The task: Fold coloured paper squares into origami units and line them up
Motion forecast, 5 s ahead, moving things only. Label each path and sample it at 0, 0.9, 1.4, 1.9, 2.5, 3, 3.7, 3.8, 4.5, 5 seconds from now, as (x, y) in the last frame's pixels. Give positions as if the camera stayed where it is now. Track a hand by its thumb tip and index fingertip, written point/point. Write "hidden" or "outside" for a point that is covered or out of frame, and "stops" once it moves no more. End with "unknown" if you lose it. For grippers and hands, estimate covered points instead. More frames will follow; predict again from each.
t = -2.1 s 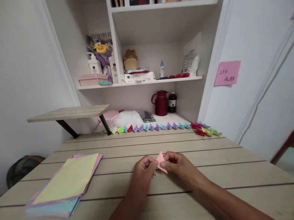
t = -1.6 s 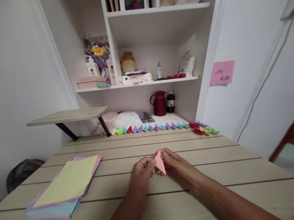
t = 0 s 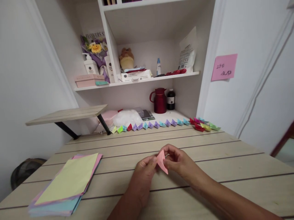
pink folded origami paper: (161, 161) (161, 164) (158, 162) (158, 156) (165, 168) (168, 168) (159, 162) (158, 163) (159, 163) (159, 157)
left hand: (159, 158)/(163, 161) (158, 159)/(159, 160) (155, 157)/(155, 159) (157, 157)/(153, 153) (159, 160)/(159, 150) (166, 166)/(166, 166) (159, 160)/(157, 165) (158, 160)/(156, 165) (158, 160)/(155, 167) (157, 159)/(158, 161)
right hand: (161, 163)/(162, 157) (160, 158)/(157, 148) (157, 165)/(163, 168) (158, 155)/(163, 162) (164, 166)/(161, 173) (159, 163)/(156, 173) (158, 163)/(163, 165) (158, 161)/(165, 165) (157, 162)/(162, 165) (160, 157)/(164, 160)

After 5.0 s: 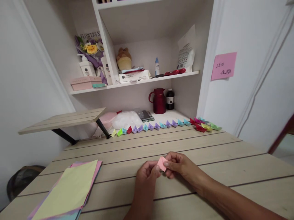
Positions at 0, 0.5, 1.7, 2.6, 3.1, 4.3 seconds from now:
pink folded origami paper: (162, 163) (158, 163) (163, 172) (157, 167) (160, 165) (164, 168)
left hand: (160, 165)/(161, 167) (155, 165)/(155, 165) (159, 169)/(161, 170) (158, 170)/(156, 165) (161, 167)/(159, 169) (162, 169)/(162, 167)
right hand: (163, 163)/(167, 166) (164, 165)/(162, 156) (164, 167)/(168, 173) (164, 172)/(160, 167) (161, 166)/(162, 168) (168, 162)/(168, 168)

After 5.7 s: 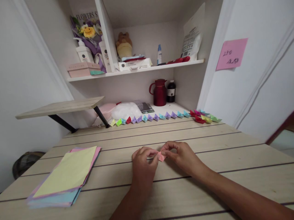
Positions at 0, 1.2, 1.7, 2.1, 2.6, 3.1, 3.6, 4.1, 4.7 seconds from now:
pink folded origami paper: (161, 156) (161, 160) (161, 162) (162, 160) (162, 159) (163, 160) (163, 161) stops
left hand: (156, 155)/(159, 156) (151, 159)/(155, 158) (151, 160)/(154, 159) (153, 161)/(157, 161) (154, 161)/(157, 160) (153, 159)/(157, 160) (152, 165)/(160, 162) (152, 165)/(160, 155) (156, 167)/(163, 164)
right hand: (163, 152)/(162, 157) (165, 154)/(164, 157) (163, 161)/(166, 160) (166, 160)/(163, 158) (168, 161)/(159, 156) (168, 160)/(160, 159) (168, 158)/(163, 159) (168, 159)/(164, 159) (170, 161)/(165, 160)

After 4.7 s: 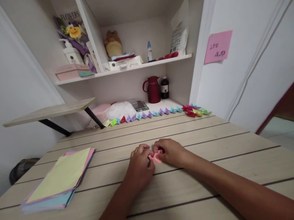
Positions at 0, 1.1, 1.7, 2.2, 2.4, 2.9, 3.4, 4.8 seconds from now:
pink folded origami paper: (156, 158) (157, 158) (157, 156) (155, 153) (154, 151) (152, 148) stops
left hand: (149, 163)/(155, 159) (154, 159)/(157, 158) (153, 156)/(156, 160) (148, 153)/(151, 156) (149, 152)/(150, 155) (147, 151)/(147, 155) (149, 153)/(149, 155) (148, 148)/(149, 150)
right hand: (162, 156)/(157, 156) (163, 157)/(158, 156) (160, 155)/(157, 157) (155, 159)/(157, 155) (154, 155)/(158, 152) (153, 150)/(157, 148) (152, 151)/(153, 151) (152, 142)/(153, 137)

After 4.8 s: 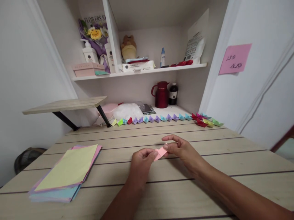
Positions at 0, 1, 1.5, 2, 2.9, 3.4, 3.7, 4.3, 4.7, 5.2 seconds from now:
pink folded origami paper: (160, 153) (162, 155) (162, 156) (155, 150) (158, 153) (162, 157) (162, 154) (162, 158) (162, 160) (166, 164)
left hand: (158, 152)/(158, 154) (162, 156)/(163, 159) (162, 155)/(165, 162) (156, 149)/(158, 160) (158, 151)/(161, 160) (161, 153)/(165, 160) (157, 156)/(160, 164) (154, 165)/(156, 158) (156, 166)/(158, 165) (158, 167)/(162, 170)
right hand: (164, 146)/(163, 141) (162, 149)/(166, 158) (164, 144)/(167, 157) (157, 154)/(161, 167) (158, 153)/(162, 163) (161, 146)/(166, 162) (163, 155)/(161, 153) (170, 160)/(168, 159) (171, 160)/(166, 151) (167, 161)/(169, 158)

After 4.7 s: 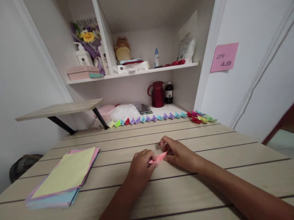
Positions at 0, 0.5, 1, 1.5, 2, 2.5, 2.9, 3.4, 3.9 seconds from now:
pink folded origami paper: (159, 158) (163, 162) (161, 162) (163, 163) (163, 163) (163, 163) (163, 163) (164, 158) (165, 157)
left hand: (153, 165)/(156, 164) (156, 165)/(159, 168) (156, 165)/(158, 167) (158, 164)/(159, 168) (153, 167)/(157, 167) (156, 167)/(161, 167) (158, 165)/(161, 167) (160, 166)/(161, 170) (160, 164)/(163, 165)
right hand: (168, 158)/(163, 150) (164, 159)/(165, 157) (164, 161)/(163, 158) (164, 160)/(163, 162) (165, 160)/(163, 163) (164, 161)/(162, 163) (166, 161)/(161, 161) (166, 151)/(164, 153) (168, 150)/(167, 152)

